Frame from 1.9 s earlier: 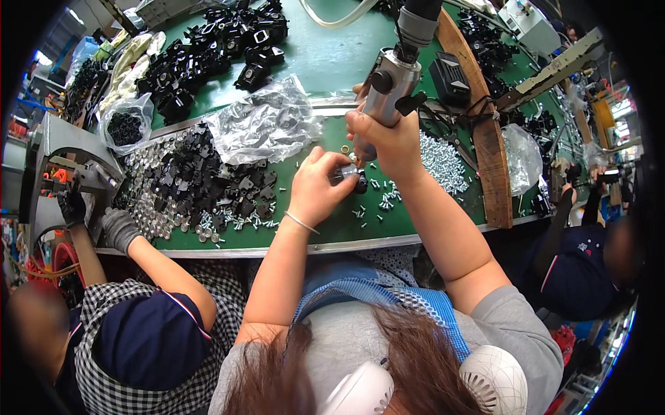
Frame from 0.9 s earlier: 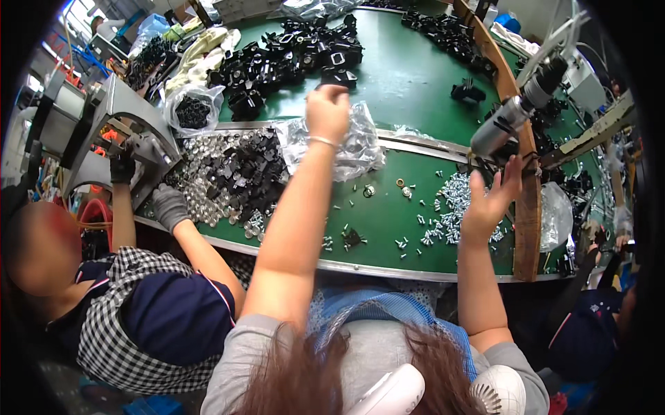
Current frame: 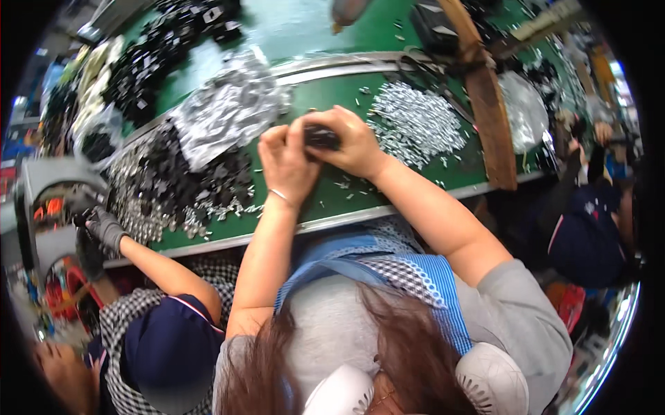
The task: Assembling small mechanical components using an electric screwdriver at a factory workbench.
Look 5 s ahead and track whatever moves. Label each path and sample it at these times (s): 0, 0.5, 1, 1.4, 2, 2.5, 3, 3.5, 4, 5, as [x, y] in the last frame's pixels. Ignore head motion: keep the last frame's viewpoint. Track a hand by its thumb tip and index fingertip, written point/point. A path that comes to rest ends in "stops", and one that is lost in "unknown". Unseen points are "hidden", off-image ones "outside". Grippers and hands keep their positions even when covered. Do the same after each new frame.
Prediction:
black mechanical housing: [321, 137] [352, 128] [326, 113] [302, 102] [294, 118] [344, 147] [352, 150] [338, 157] stops
left hand: [312, 148]/[302, 120] [319, 122]/[298, 90] [304, 112]/[268, 82] [291, 110]/[257, 85] [294, 130]/[263, 103] [334, 160]/[326, 128] [339, 172]/[331, 155] [256, 185]/[248, 175] [256, 166]/[247, 156] [257, 144]/[252, 136]
right hand: [314, 153]/[312, 120] [367, 138]/[360, 112] [447, 155]/[449, 150] [445, 151]/[447, 148] [446, 151]/[447, 148] [457, 158]/[458, 153] [399, 149]/[398, 137] [382, 140]/[384, 122] [378, 105]/[381, 100] [384, 101]/[383, 99]

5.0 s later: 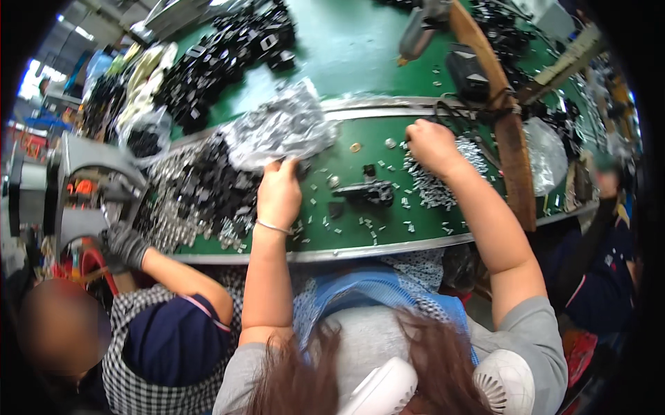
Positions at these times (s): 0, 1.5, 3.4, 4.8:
silver electric screwdriver: [421, 28] [421, 28] [421, 28] [409, 89]
left hand: [294, 172]/[290, 164] [373, 195]/[368, 177] unknown
right hand: [413, 140]/[412, 138] [397, 183]/[394, 182] [374, 169]/[371, 166] [367, 113]/[373, 89]

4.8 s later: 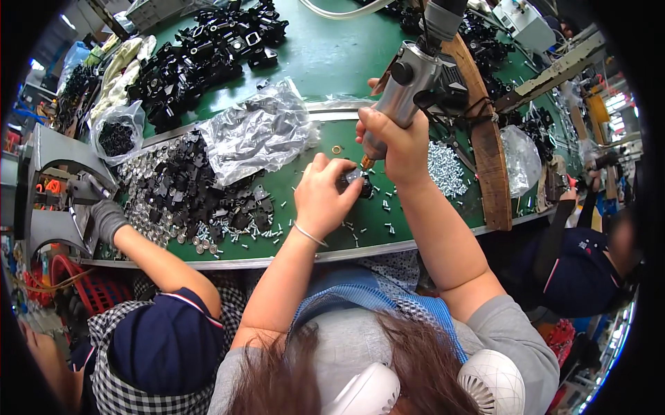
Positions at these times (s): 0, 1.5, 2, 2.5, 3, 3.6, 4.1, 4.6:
silver electric screwdriver: [403, 91] [472, 118] outside stops
black mechanical housing: [357, 184] [379, 84] hidden hidden hidden hidden hidden hidden
black mechanical housing: [263, 58] [263, 58] [263, 58] [263, 58] [260, 65] [353, 179] stops
left hand: [359, 181]/[350, 168] [357, 80]/[357, 82] [251, 99]/[255, 95] [250, 55]/[241, 47] [253, 58]/[242, 65] [348, 180]/[337, 162] [277, 189]/[272, 180] [257, 200]/[257, 181]
right hand: [363, 112]/[368, 89] [431, 126]/[442, 91] unknown

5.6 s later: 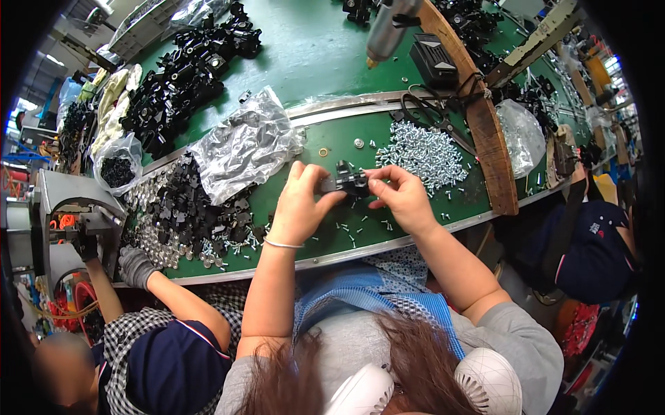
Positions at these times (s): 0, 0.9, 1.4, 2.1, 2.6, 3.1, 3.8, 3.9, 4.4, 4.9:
black mechanical housing: [350, 183] [348, 201] [345, 201] [348, 198] [347, 202] [350, 204] [344, 203] [334, 197] [331, 181] [332, 184]
small dark metal plate: [328, 185] [335, 192] [341, 197] [344, 191] [329, 188] [337, 196] [342, 198] [335, 191] [332, 176] [329, 179]
left hand: [341, 196]/[326, 178] [342, 207]/[331, 189] [338, 205]/[345, 180] [348, 207]/[345, 173] [331, 200]/[326, 175] [338, 206]/[340, 185] [347, 204]/[342, 185] [342, 196]/[336, 178] [337, 183]/[327, 168] [338, 184]/[329, 169]
right hand: [371, 183]/[368, 178] [366, 190]/[360, 187] [354, 188]/[348, 190] [356, 192]/[353, 190] [376, 182]/[372, 180] [364, 194]/[360, 192] [351, 194]/[350, 191] [345, 184]/[344, 182] [342, 171]/[339, 170] [341, 174]/[342, 172]

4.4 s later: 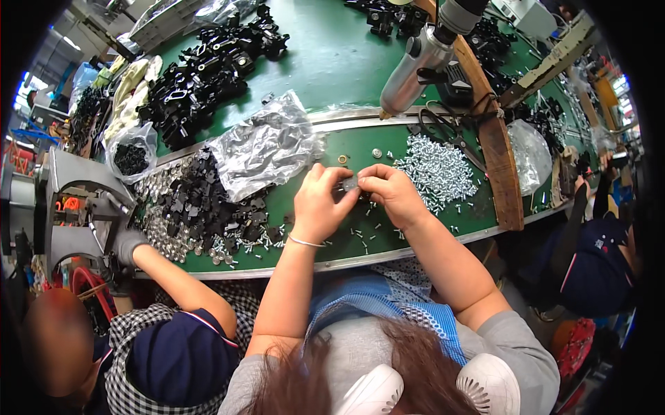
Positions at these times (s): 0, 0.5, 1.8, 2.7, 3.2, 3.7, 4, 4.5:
silver electric screwdriver: [418, 67] [418, 67] [418, 67] [407, 107] [398, 110] [390, 106] [388, 107] [383, 106]
black mechanical housing: [349, 188] [350, 191] [356, 194] stops
right hand: [360, 179]/[356, 178] [359, 181]/[359, 180] [358, 183]/[357, 178] [366, 129]/[368, 101] [358, 136]/[361, 107] [358, 145]/[348, 114] [348, 144]/[349, 111] [345, 144]/[343, 109]

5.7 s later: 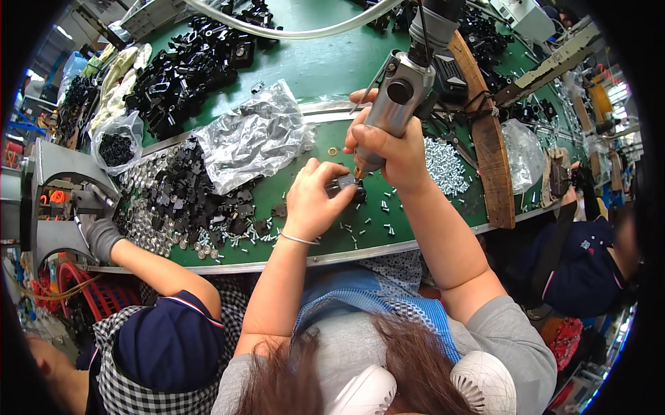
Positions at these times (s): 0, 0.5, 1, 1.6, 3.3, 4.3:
silver electric screwdriver: [396, 102] [379, 100] [377, 104] [383, 101] [382, 104] [406, 45]
right hand: [356, 129]/[355, 95] [347, 139]/[340, 103] [343, 139]/[343, 105] [345, 137]/[343, 110] [356, 152]/[340, 117] [359, 182]/[359, 176]

